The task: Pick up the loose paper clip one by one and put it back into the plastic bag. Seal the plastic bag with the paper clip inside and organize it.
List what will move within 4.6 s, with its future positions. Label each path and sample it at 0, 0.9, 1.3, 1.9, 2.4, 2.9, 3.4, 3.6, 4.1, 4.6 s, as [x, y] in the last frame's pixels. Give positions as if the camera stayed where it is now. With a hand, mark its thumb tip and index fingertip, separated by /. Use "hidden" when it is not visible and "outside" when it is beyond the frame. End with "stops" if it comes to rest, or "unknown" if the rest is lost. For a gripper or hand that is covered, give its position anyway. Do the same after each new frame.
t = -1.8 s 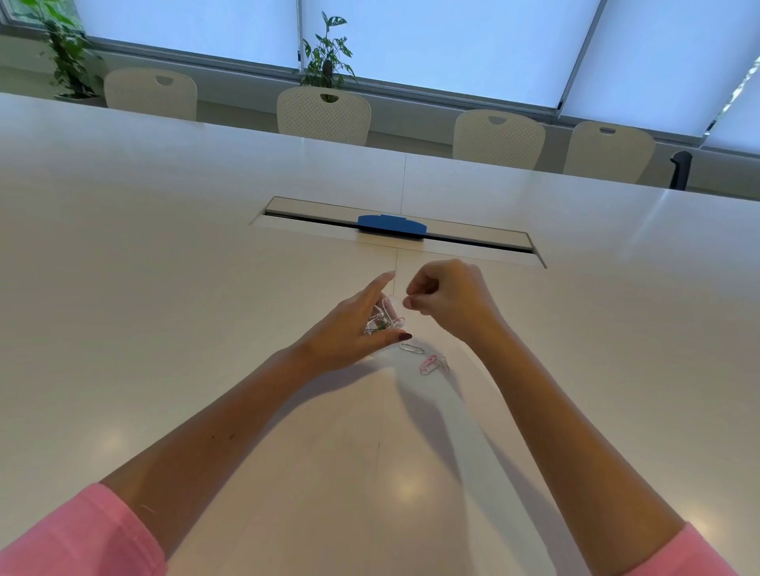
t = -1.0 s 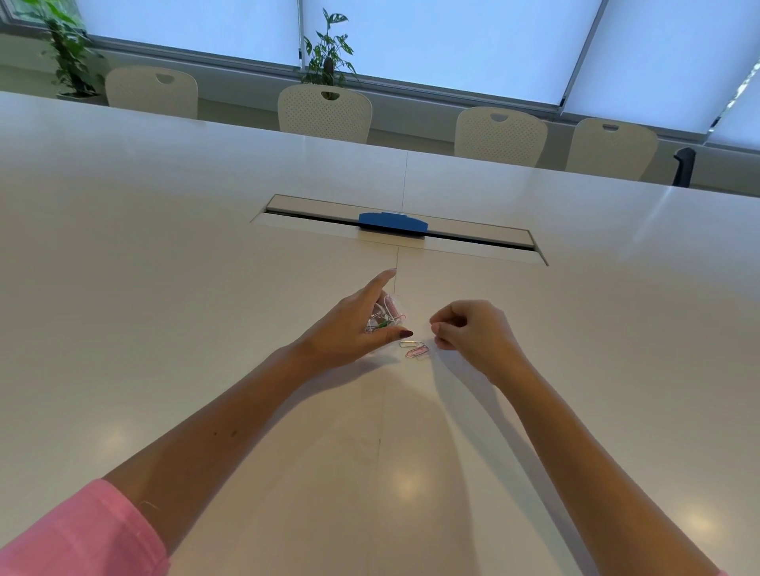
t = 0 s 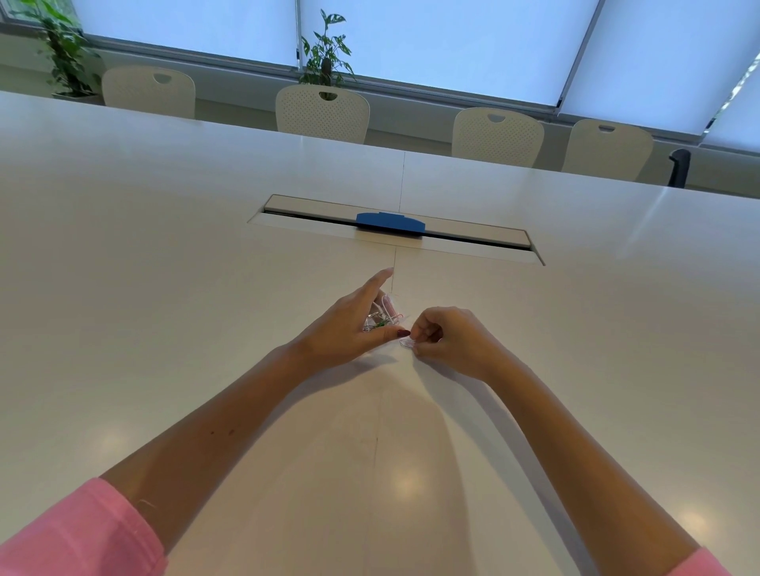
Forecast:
clear plastic bag of paper clips: [381, 314] [379, 317] [382, 316] [383, 316] [383, 317] [383, 317] [380, 317] [380, 318] [394, 331] [412, 325]
pink paper clip: [410, 344] [390, 314] hidden hidden hidden hidden hidden hidden hidden hidden
white paper clip: [412, 345] [412, 345] [412, 345] [409, 344] [423, 310] [393, 314] hidden hidden hidden hidden
left hand: [406, 328]/[393, 266] [408, 329]/[397, 269] [408, 328]/[395, 267] [408, 330]/[395, 268] [408, 330]/[395, 268] [409, 331]/[397, 269] [406, 331]/[395, 269] [407, 331]/[397, 271] [399, 309]/[409, 290] [417, 301]/[403, 294]
right hand: [418, 348]/[414, 344] [394, 306]/[387, 302] [421, 313]/[420, 312] [416, 345]/[420, 351] [427, 312]/[429, 310] [395, 313]/[397, 305] [387, 310]/[400, 315] [385, 322]/[391, 326] [426, 309]/[419, 305] [431, 308]/[435, 299]

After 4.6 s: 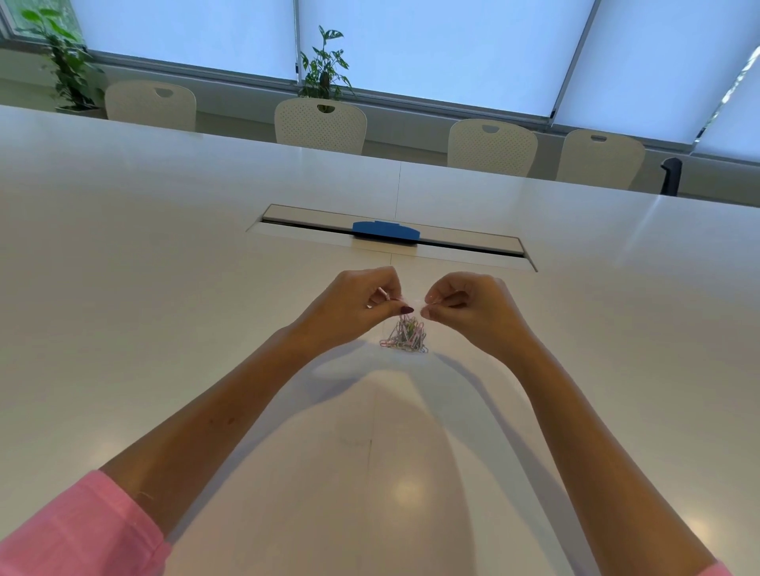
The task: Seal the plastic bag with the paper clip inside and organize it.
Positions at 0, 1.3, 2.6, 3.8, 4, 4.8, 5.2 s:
left hand: [410, 305]/[396, 299] [417, 320]/[408, 288] [396, 295]/[397, 301] [407, 300]/[409, 302] [408, 299]/[411, 299] [405, 297]/[404, 299] [401, 299]/[404, 298]

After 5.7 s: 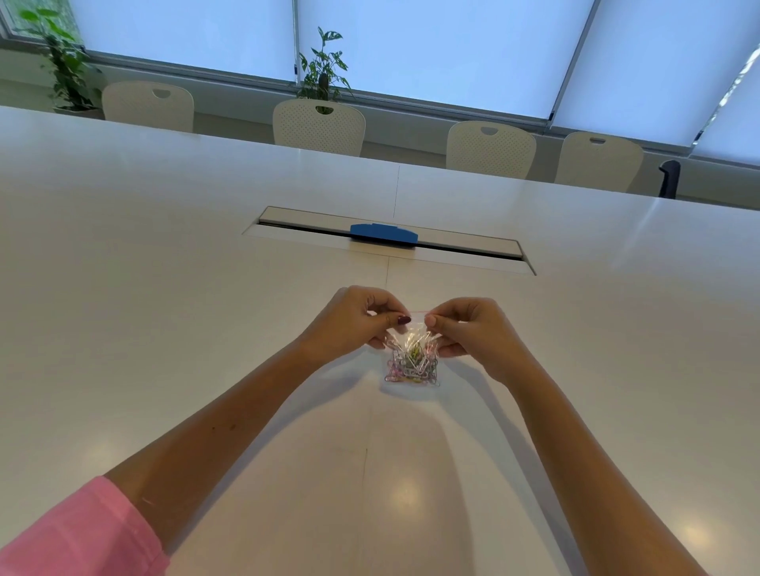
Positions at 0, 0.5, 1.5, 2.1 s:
clear plastic bag of paper clips: [412, 354] [411, 371] [403, 349] [403, 349]
left hand: [402, 319]/[407, 318] [402, 334]/[403, 327] [412, 129]/[387, 84] outside
right hand: [426, 323]/[425, 324] [420, 342]/[427, 335] [415, 330]/[406, 328] [403, 333]/[402, 327]

